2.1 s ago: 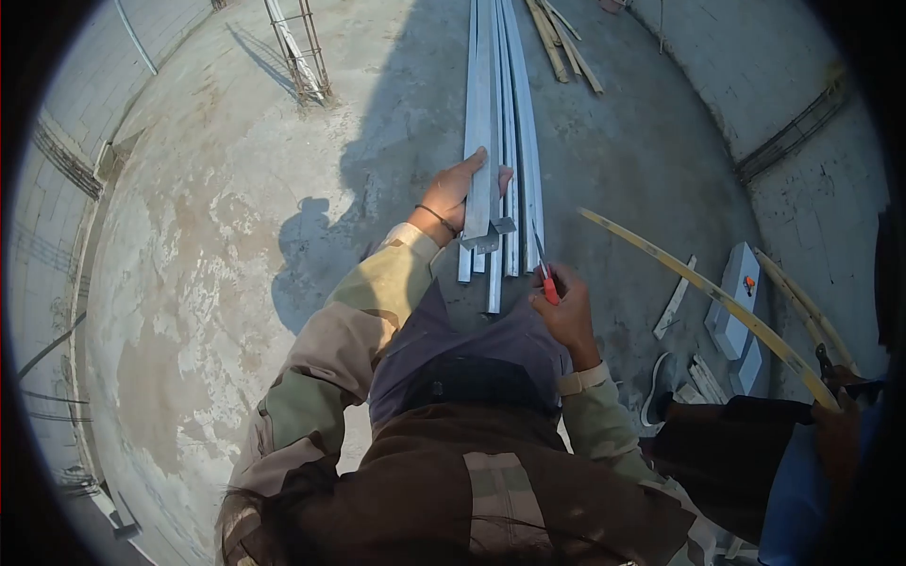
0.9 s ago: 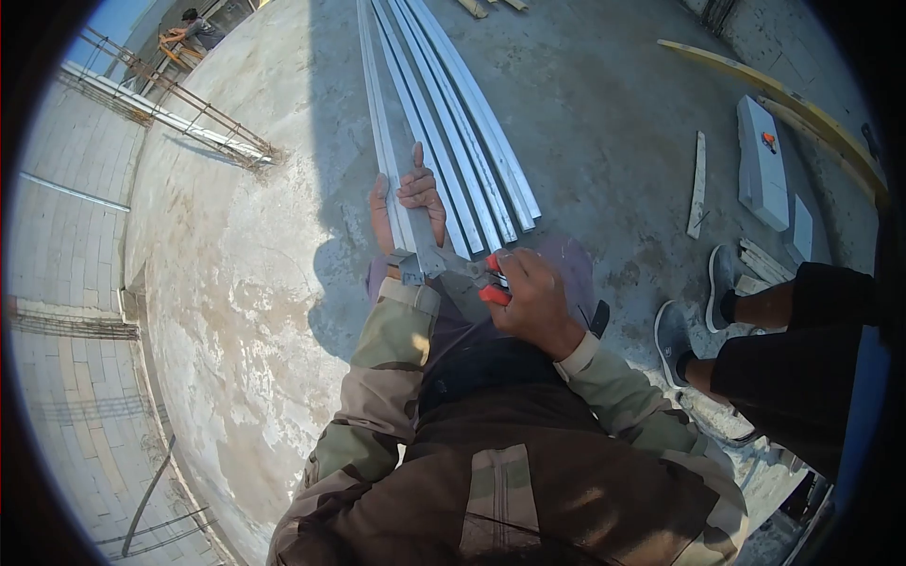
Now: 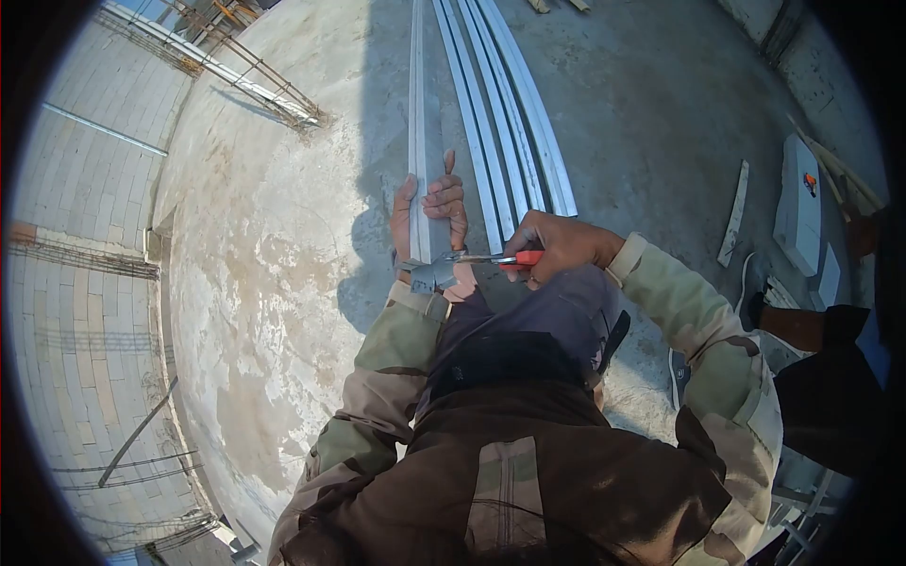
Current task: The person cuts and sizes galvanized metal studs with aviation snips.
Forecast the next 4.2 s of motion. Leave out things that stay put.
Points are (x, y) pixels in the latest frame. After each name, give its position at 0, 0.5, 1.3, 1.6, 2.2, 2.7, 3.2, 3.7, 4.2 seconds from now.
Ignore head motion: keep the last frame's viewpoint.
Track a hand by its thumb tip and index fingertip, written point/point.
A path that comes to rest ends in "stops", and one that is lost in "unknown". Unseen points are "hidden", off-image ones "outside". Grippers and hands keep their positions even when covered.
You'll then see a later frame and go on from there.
red-handled aviation snips: (505, 259) (570, 280) (576, 260) (559, 267) (549, 267) (545, 262) (531, 274) (559, 264) (556, 275)
galvanized metal stud with flared end tabs: (426, 134) (461, 117) (490, 89) (478, 93) (465, 91) (446, 90) (409, 87) outside outside
left hand: (407, 177)/(452, 154) (446, 153)/(486, 146) (477, 137)/(526, 137) (473, 144)/(515, 146) (457, 143)/(497, 148) (436, 144)/(478, 152) (406, 140)/(450, 152) outside outside
right hand: (535, 287)/(518, 277) (584, 313)/(564, 280) (594, 281)/(603, 251) (576, 291)/(586, 264) (563, 286)/(573, 263) (564, 277)/(568, 266) (546, 313)/(524, 296) (556, 305)/(538, 283) (554, 312)/(536, 292)

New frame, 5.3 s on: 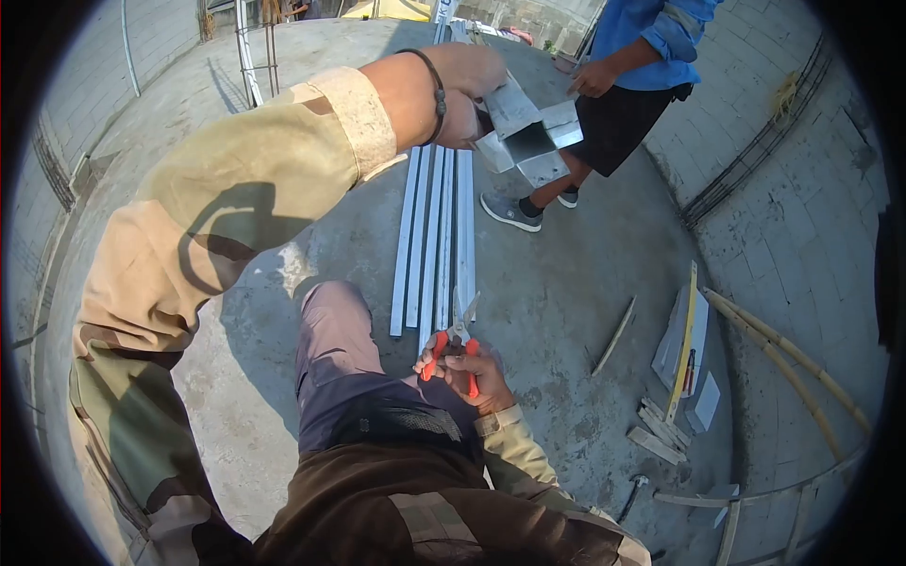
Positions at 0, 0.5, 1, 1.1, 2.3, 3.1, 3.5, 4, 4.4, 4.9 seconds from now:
red-handled aviation snips: (457, 337) (476, 328) (527, 254) (558, 207) (498, 293) (466, 290) (467, 292) (466, 302) (462, 309) (574, 263)
galvanized metal stud with flared end tabs: (495, 85) (511, 73) (454, 120) (448, 138) (453, 146) (441, 200) (445, 199) (455, 200) (457, 200) (459, 149)
left hand: (520, 73)/(519, 101) (528, 82)/(519, 85) (441, 146)/(436, 157) (433, 192)/(429, 198) (438, 237)/(436, 234) (445, 270)/(440, 263) (445, 264)/(444, 259) (451, 271)/(446, 263) (455, 276)/(448, 270) (462, 193)/(469, 208)
right hand: (452, 360)/(437, 344) (466, 355)/(453, 337) (507, 282)/(504, 257) (526, 233)/(530, 192) (459, 308)/(472, 281) (440, 325)/(462, 300) (438, 330)/(471, 297) (447, 332)/(472, 300) (454, 332)/(471, 310) (528, 272)/(544, 253)

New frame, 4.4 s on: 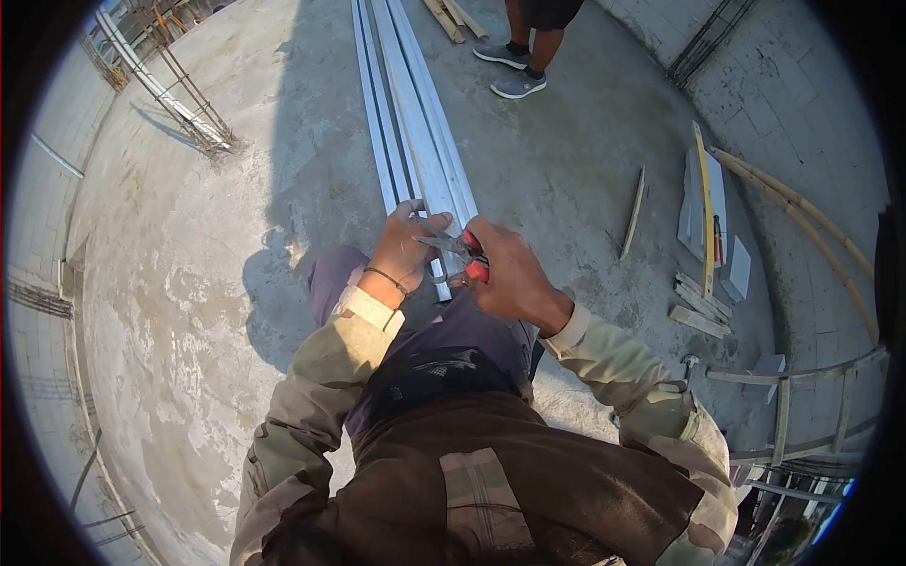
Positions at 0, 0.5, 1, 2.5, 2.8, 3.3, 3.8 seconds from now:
red-handled aviation snips: (464, 250) (587, 175) (549, 216) (543, 233) (523, 243) (541, 221) (494, 168)
galvanized metal stud with flared end tabs: (418, 127) (396, 70) (396, 15) (370, 3) stops
left hand: (446, 213)/(436, 206) (417, 121)/(435, 133) (403, 26)/(442, 60) (372, 43)/(413, 69) (369, 49)/(412, 73) (377, 31)/(414, 62) (379, 22)/(415, 50)
right hand: (463, 279)/(475, 249) (530, 204)/(544, 168) (547, 233)/(569, 228) (571, 222)/(519, 234) (537, 242)/(507, 243) (542, 242)/(530, 234) (487, 190)/(500, 164)

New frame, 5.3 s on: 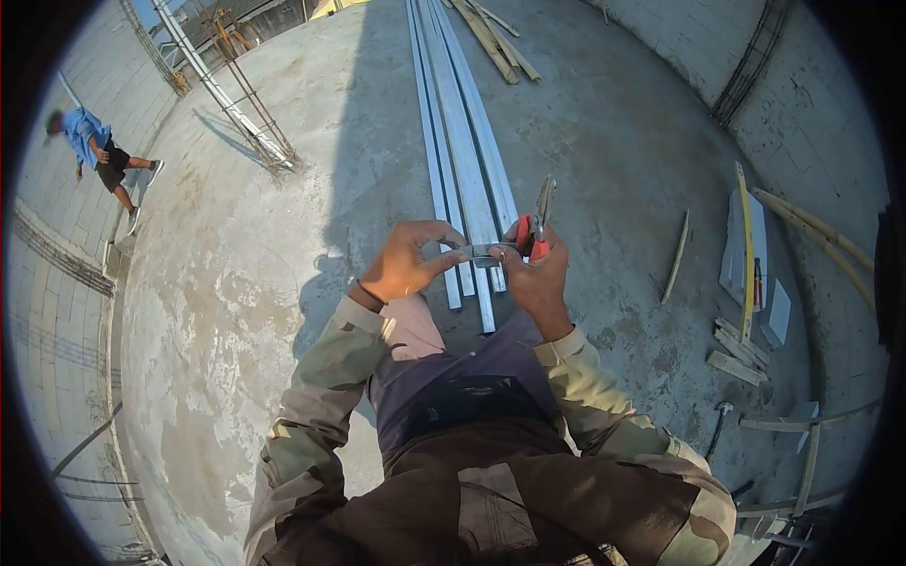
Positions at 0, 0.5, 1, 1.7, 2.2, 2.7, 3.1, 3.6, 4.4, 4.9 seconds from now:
red-handled aviation snips: (538, 229) (538, 231) (533, 228) (553, 217) (582, 266) (549, 260) (541, 258) (508, 242) (462, 261) (508, 261)
galvanized metal stud with flared end tabs: (459, 127) (464, 122) (457, 120) (459, 123) (469, 138) (457, 140) (451, 135) (446, 130) (429, 130) (450, 159)
left hand: (462, 261)/(460, 247) (462, 253)/(452, 254) (463, 250)/(454, 251) (419, 213)/(469, 211) (495, 194)/(500, 219) (485, 198)/(485, 219) (481, 209)/(478, 229) (478, 213)/(478, 235) (482, 241)/(470, 235) (509, 229)/(495, 243)
right hand: (495, 248)/(508, 240) (498, 243)/(515, 238) (494, 242)/(509, 239) (496, 240)/(514, 232) (569, 272)/(583, 262) (556, 266)/(571, 255) (542, 272)/(561, 274) (506, 262)/(510, 240) (477, 268)/(452, 244) (517, 279)/(505, 261)

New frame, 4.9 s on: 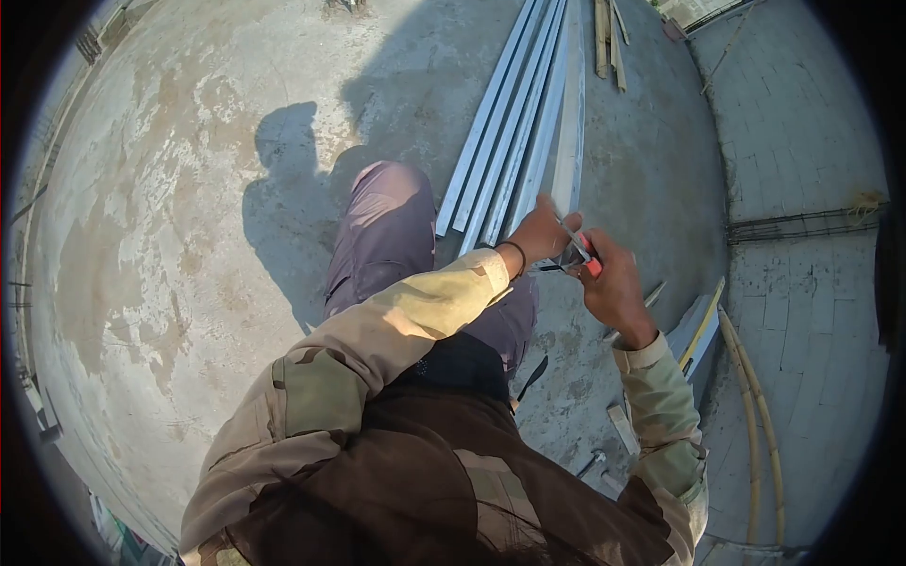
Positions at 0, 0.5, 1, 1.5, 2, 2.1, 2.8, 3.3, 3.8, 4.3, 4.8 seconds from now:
red-handled aviation snips: (580, 249) (557, 273) (563, 259) (629, 234) (592, 248) (589, 275) (588, 248) (587, 227) (555, 187) (473, 82) (561, 236)
galvanized metal stud with flared end tabs: (571, 113) (568, 106) (576, 87) (586, 98) (623, 84) (637, 79) (641, 71) (590, 39) (556, 56) (447, 60) (401, 50)
left hand: (580, 214)/(550, 213) (575, 216)/(542, 212) (573, 212)/(548, 213) (576, 228)/(559, 237) (567, 220)/(552, 222) (575, 162)/(557, 173) (617, 131)/(612, 142) (580, 71)/(575, 83) (554, 61)/(544, 73) (446, 70)/(448, 85) (368, 121)/(353, 101)
right hand: (576, 269)/(580, 248) (571, 272)/(574, 262) (579, 269)/(575, 255) (602, 259)/(616, 251) (570, 258)/(586, 254) (568, 285)/(584, 283) (573, 318)/(583, 318) (576, 229)/(590, 230) (546, 190)/(560, 190) (455, 90)/(473, 98) (538, 230)/(540, 234)

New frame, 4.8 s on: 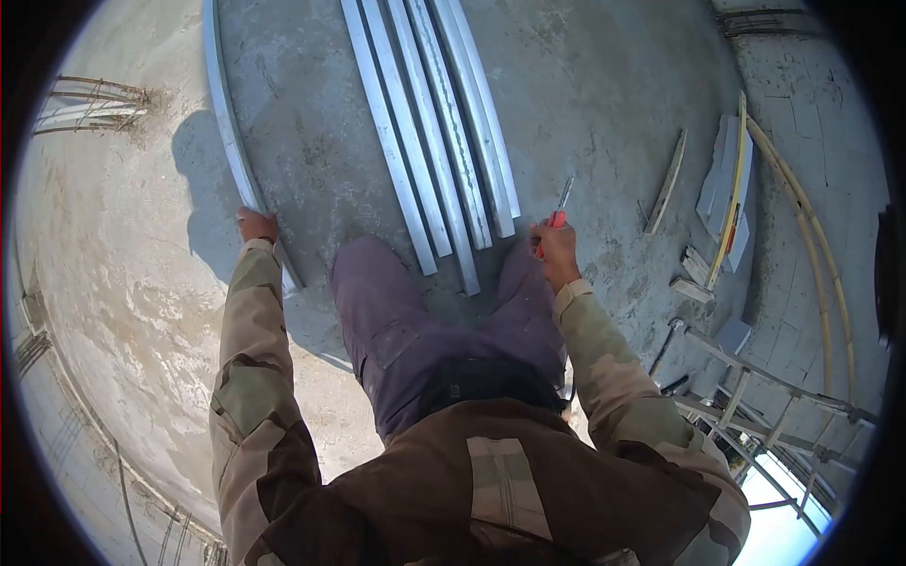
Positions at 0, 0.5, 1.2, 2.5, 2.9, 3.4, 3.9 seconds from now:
red-handled aviation snips: (559, 215) (503, 193) (537, 195) (530, 118) (548, 103) (539, 118) (525, 169)
galvanized metal stud with flared end tabs: (225, 120) outside stops
galvanized metal stud: (474, 106) (485, 81) (468, 49) outside outside outside outside
left hand: (272, 212)/(241, 210) (442, 200)/(434, 190) (513, 147)/(499, 148) (471, 116)/(501, 130) (483, 109)/(520, 116) (500, 113)/(529, 126) (510, 89)/(565, 83)
right hand: (529, 224)/(535, 224) (497, 211)/(515, 194) (512, 209)/(516, 208) (509, 133)/(504, 126) (517, 118)/(516, 113) (515, 126)/(511, 120) (516, 153)/(517, 154)

